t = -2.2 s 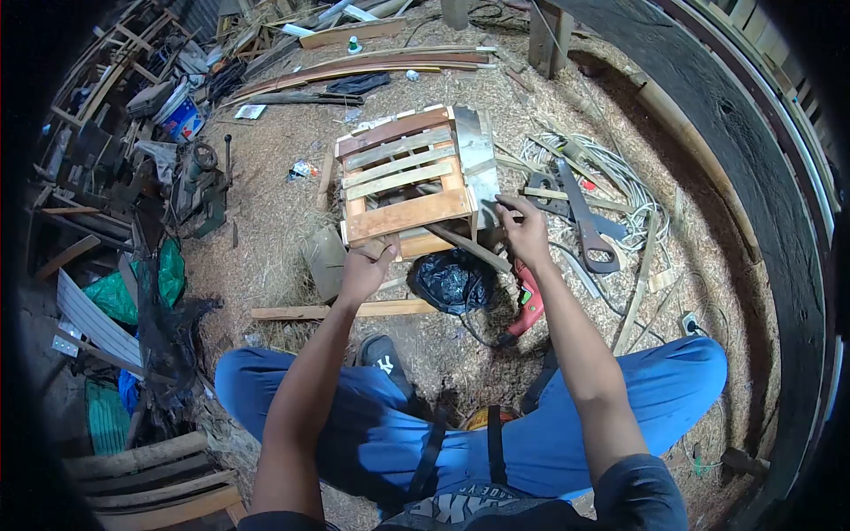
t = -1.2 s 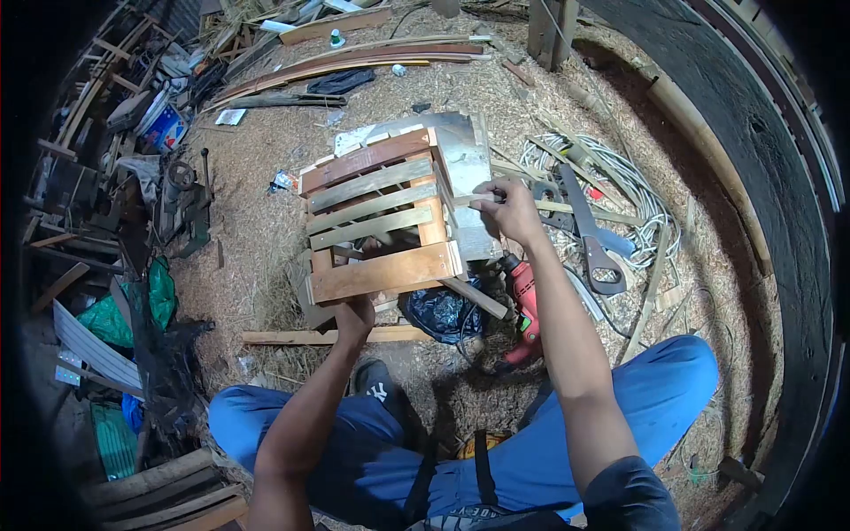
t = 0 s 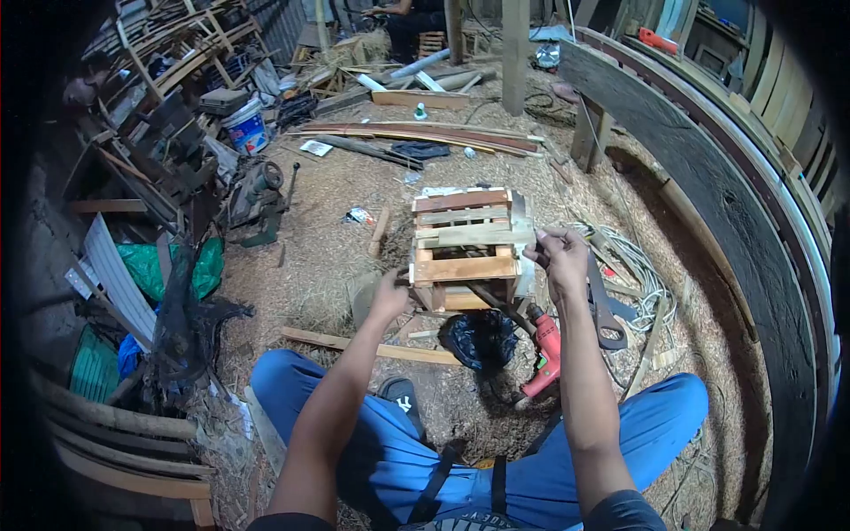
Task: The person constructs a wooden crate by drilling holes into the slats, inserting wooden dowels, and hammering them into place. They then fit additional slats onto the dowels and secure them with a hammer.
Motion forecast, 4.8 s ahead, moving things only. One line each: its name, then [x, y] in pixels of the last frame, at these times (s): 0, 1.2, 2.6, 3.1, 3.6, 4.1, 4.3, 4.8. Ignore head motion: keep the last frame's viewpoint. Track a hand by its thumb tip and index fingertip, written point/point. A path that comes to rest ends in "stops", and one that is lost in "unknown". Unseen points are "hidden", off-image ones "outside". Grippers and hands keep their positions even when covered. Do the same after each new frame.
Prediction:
pale wooden slat: [486, 238] [463, 251] [462, 252] stops
left hand: [411, 282]/[410, 266] [413, 252]/[412, 248] [413, 251]/[414, 248] [415, 252]/[416, 247] stops
right hand: [542, 228]/[543, 226] [515, 243]/[516, 242] [511, 244]/[514, 248] [511, 245]/[515, 246] [512, 243]/[515, 248] [510, 244]/[515, 235] stops

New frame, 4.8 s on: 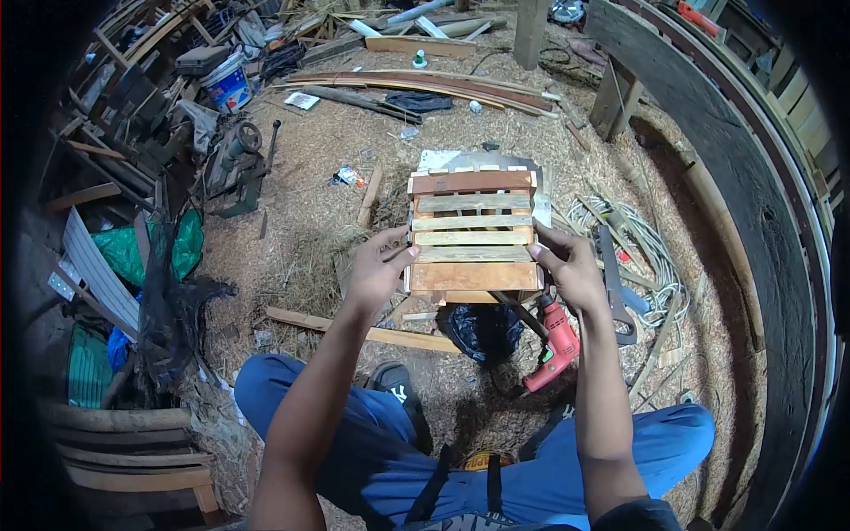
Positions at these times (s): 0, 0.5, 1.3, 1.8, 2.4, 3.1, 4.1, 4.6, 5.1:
red electric drill: [559, 340] [559, 340] [559, 340] [560, 342] [562, 338] [619, 330] [661, 237] [617, 210] [603, 208]
left hand: [418, 248]/[412, 229] [411, 239]/[407, 225] [500, 373]/[493, 350] [520, 375]/[522, 340] [529, 371]/[532, 333] [539, 399]/[555, 362] [515, 325]/[501, 262] stops
right hand: [530, 245]/[534, 222] [541, 239]/[543, 223] [583, 301]/[574, 294] [579, 347]/[577, 340] [560, 343]/[570, 335] [618, 344]/[624, 329] [691, 266]/[686, 210] [651, 231]/[635, 166] [640, 230]/[617, 160]

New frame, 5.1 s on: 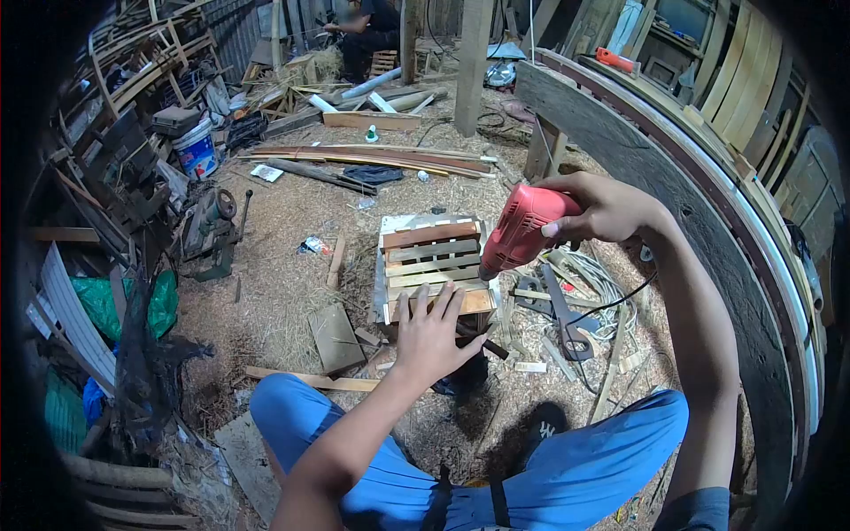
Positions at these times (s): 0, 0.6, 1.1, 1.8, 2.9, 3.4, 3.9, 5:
red electric drill: [523, 227] [518, 226] [503, 224] [503, 224] [495, 228] [495, 229] [494, 232] [505, 235]
left hand: [480, 333]/[460, 285] [479, 333]/[461, 286] [482, 333]/[460, 284] [466, 323]/[458, 288] [443, 319]/[458, 287] [443, 318]/[458, 286] [443, 319]/[458, 286] [463, 317]/[459, 284]
right hand: [547, 233]/[529, 195] [538, 230]/[524, 198] [514, 245]/[486, 201] [501, 230]/[505, 205] [494, 229]/[498, 208] [493, 229]/[497, 205] [492, 236]/[495, 207] [510, 238]/[518, 206]

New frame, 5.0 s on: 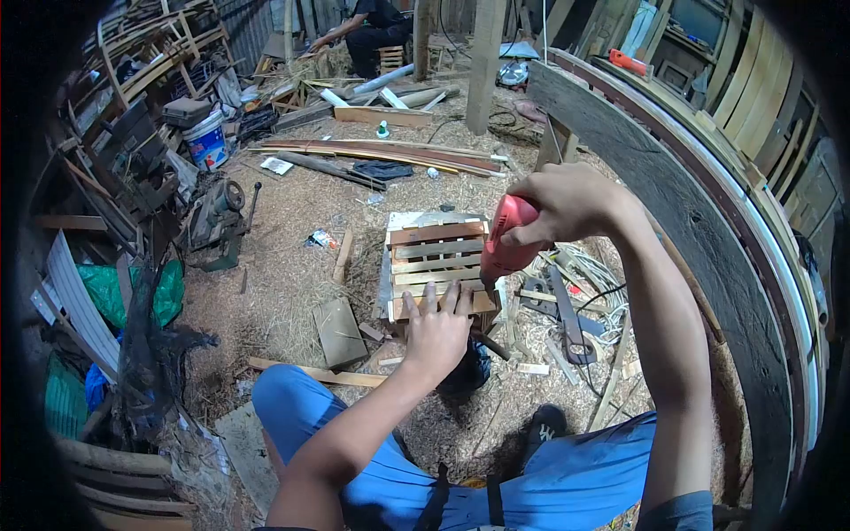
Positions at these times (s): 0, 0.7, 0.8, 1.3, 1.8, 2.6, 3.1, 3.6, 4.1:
red electric drill: [509, 236] [520, 228] [537, 212] [597, 284] [566, 346] [540, 353] stops
right hand: [515, 239]/[525, 207] [523, 232]/[535, 199] [539, 211]/[552, 186] [617, 281]/[612, 276] [585, 340]/[570, 340] [553, 347]/[548, 351] [499, 368]/[501, 358] [468, 372]/[461, 356] [459, 366]/[456, 353]

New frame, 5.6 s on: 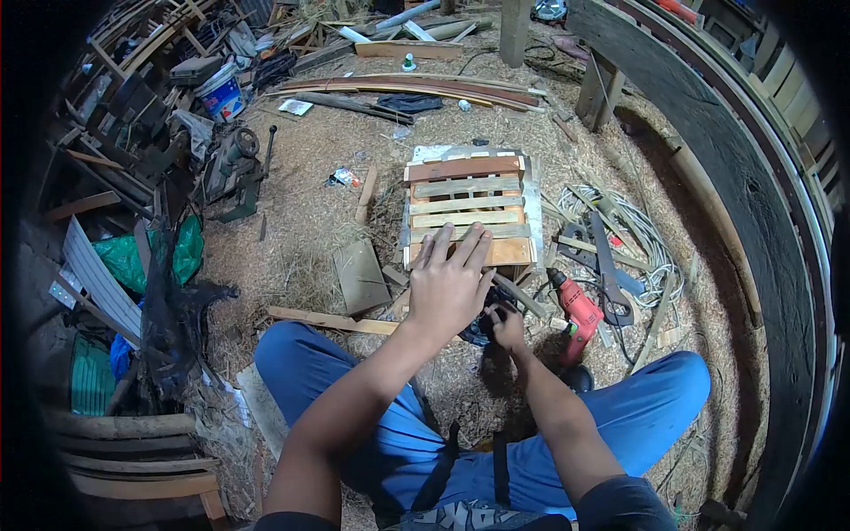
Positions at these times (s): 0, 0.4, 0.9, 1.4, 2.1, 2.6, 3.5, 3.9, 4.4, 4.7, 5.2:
small wooden dowel: hidden hidden [489, 314] [488, 310] [518, 224] [518, 223] [517, 227] [517, 229] hidden hidden hidden
right hand: [488, 307]/[491, 305] [495, 308]/[497, 307] [487, 312]/[490, 310] [494, 307]/[489, 299] [525, 219]/[527, 212] [524, 223]/[525, 214] [524, 235]/[525, 223] [523, 235]/[525, 224] [564, 243]/[561, 235] [517, 290]/[523, 287] [527, 310]/[538, 299]

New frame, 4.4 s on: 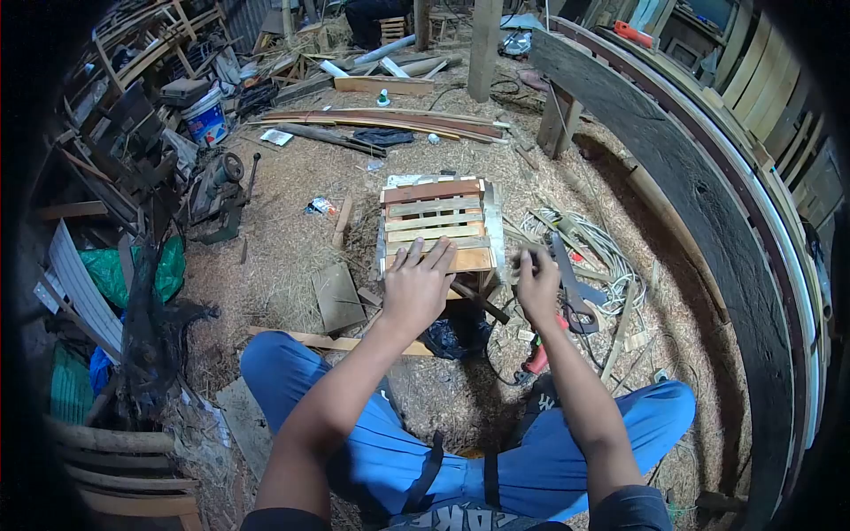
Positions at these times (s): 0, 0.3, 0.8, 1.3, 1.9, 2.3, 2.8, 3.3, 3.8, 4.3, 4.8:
wooden-handled hammer: [478, 301] [468, 296] [471, 297] [527, 320] [564, 240] [551, 235] [541, 234] [549, 221] [559, 207] [576, 197] [574, 200]
left hand: [448, 272]/[450, 241] [445, 272]/[450, 243] [448, 273]/[454, 240] [457, 272]/[454, 239] [453, 272]/[470, 239] [455, 270]/[475, 237] [453, 271]/[467, 240] [452, 272]/[466, 242] [455, 272]/[468, 240] [457, 272]/[463, 240] [457, 273]/[453, 239]
right hand: [521, 250]/[518, 245] [483, 298]/[488, 296] [493, 317]/[502, 306] [563, 330]/[579, 321] [601, 276]/[608, 294] [590, 276]/[596, 288] [586, 274]/[594, 285] [589, 269]/[598, 284] [592, 262]/[597, 278] stops

